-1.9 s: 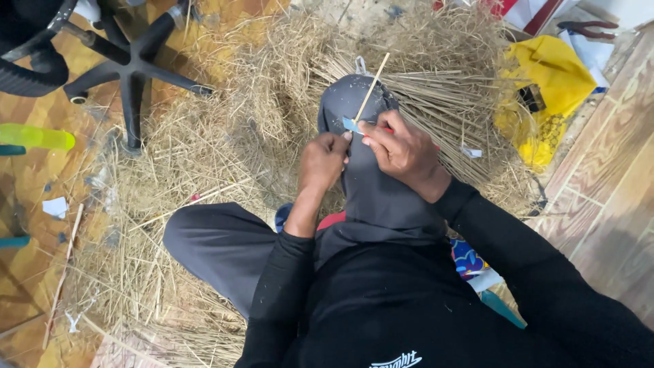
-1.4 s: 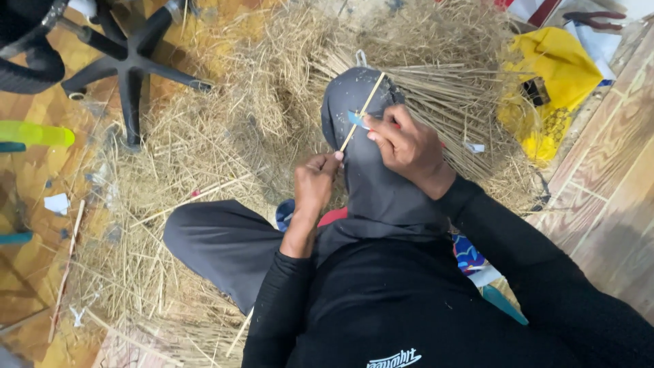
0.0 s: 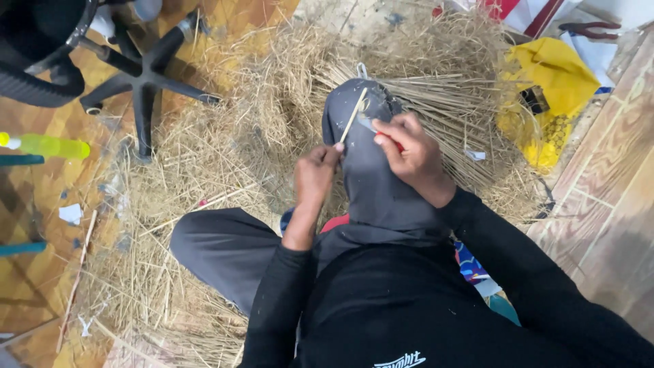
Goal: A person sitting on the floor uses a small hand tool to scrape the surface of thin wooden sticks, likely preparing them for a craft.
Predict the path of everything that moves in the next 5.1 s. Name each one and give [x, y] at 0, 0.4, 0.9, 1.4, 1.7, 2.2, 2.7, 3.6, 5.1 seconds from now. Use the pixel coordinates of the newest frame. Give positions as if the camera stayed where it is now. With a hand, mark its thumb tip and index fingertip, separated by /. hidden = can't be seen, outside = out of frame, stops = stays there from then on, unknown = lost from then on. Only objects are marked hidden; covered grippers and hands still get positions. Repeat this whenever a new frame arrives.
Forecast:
long thin wooden stick: [346, 130] [364, 125] [366, 108] [357, 132] [347, 149] [353, 131] [326, 161] [323, 167] [349, 148]
left hand: [340, 148]/[341, 160] [359, 139]/[359, 146] [351, 130]/[353, 143] [351, 143]/[352, 147] [338, 161]/[340, 170] [349, 141]/[351, 146] [372, 155]/[367, 137] [533, 332]/[552, 326] [337, 160]/[339, 172]

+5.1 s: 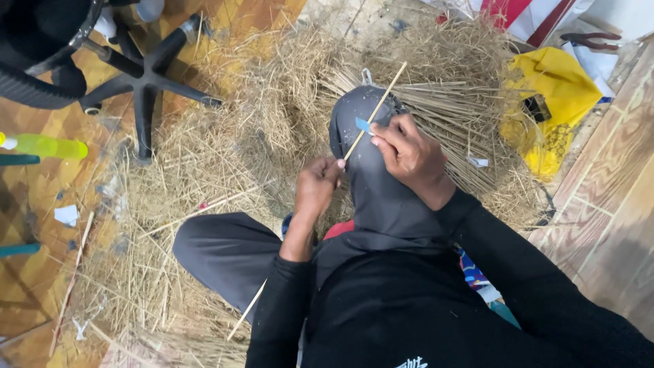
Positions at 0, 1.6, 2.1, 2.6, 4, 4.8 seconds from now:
long thin wooden stick: [350, 150] [371, 113] [337, 175] [348, 151] [352, 138] [370, 154]
red utility knife with blue blade: [385, 137] [367, 126] [389, 136] [386, 137] [405, 136] [411, 144]
left hand: [338, 163]/[341, 174] [407, 158]/[381, 164] [406, 258]/[388, 254] [351, 160]/[348, 157] [339, 152]/[346, 157] [363, 175]/[356, 168]
right hand: [373, 138]/[371, 130] [373, 140]/[371, 134] [376, 140]/[375, 126] [374, 139]/[371, 126] [401, 127]/[394, 120] [385, 139]/[382, 134]

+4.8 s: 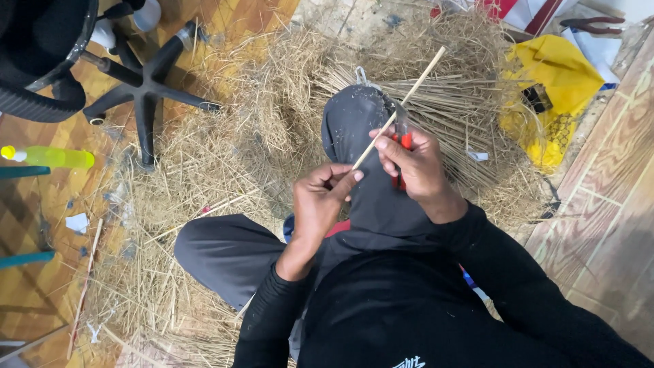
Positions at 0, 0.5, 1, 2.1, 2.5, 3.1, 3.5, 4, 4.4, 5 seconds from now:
long thin wooden stick: [364, 154] [358, 153] [357, 129] [353, 137] [348, 147] [356, 135] [360, 137] [362, 136] [358, 139] [352, 146]
red utility knife with blue blade: [405, 143] [409, 125] [379, 143] [378, 145] [378, 142] [388, 125] [389, 125] [394, 114] [423, 81] [383, 144]
left hand: [358, 176]/[351, 169] [349, 171]/[348, 171] [342, 153]/[348, 161] [342, 162]/[347, 172] [336, 168]/[342, 178] [348, 154]/[353, 165] [353, 157]/[358, 169] [356, 156]/[360, 167] [352, 158]/[355, 170] [344, 164]/[347, 173]
right hand: [378, 139]/[375, 134] [386, 116]/[383, 113] [365, 147]/[367, 138] [360, 149]/[361, 139] [363, 146]/[360, 136] [370, 132]/[378, 111] [376, 135]/[391, 115] [386, 116]/[400, 108] [423, 76]/[426, 70] [360, 150]/[378, 157]

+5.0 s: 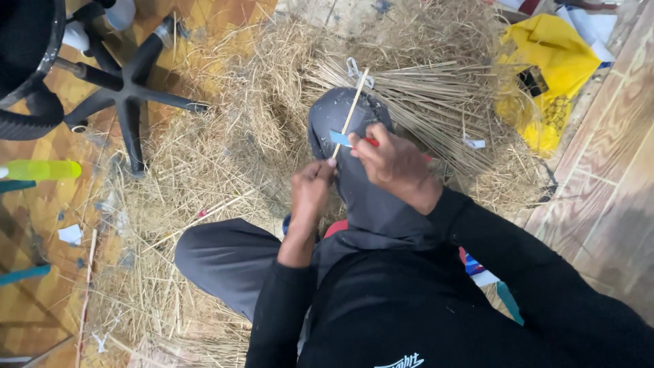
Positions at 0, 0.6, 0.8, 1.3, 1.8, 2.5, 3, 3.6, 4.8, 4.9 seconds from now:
long thin wooden stick: [339, 144] [333, 147] [335, 145] [342, 125] [344, 118] [331, 143] [341, 117] [329, 149] [329, 138] [325, 154]
red utility knife with blue blade: [370, 144] [366, 136] [367, 140] [366, 138] [365, 136] [361, 135] [360, 136] [361, 137] [358, 133] [360, 141]
left hand: [332, 164]/[336, 173] [325, 164]/[330, 174] [329, 162]/[331, 175] [333, 152]/[336, 161] [334, 148]/[337, 159] [323, 163]/[327, 176] [329, 148]/[334, 154] [323, 169]/[327, 179] [322, 158]/[327, 168] [317, 174]/[321, 187]
right hand: [346, 152]/[366, 157] [352, 143]/[361, 141] [349, 144]/[358, 139] [348, 146]/[356, 139] [346, 144]/[360, 142] [347, 143]/[352, 135] [346, 141]/[350, 132] stops

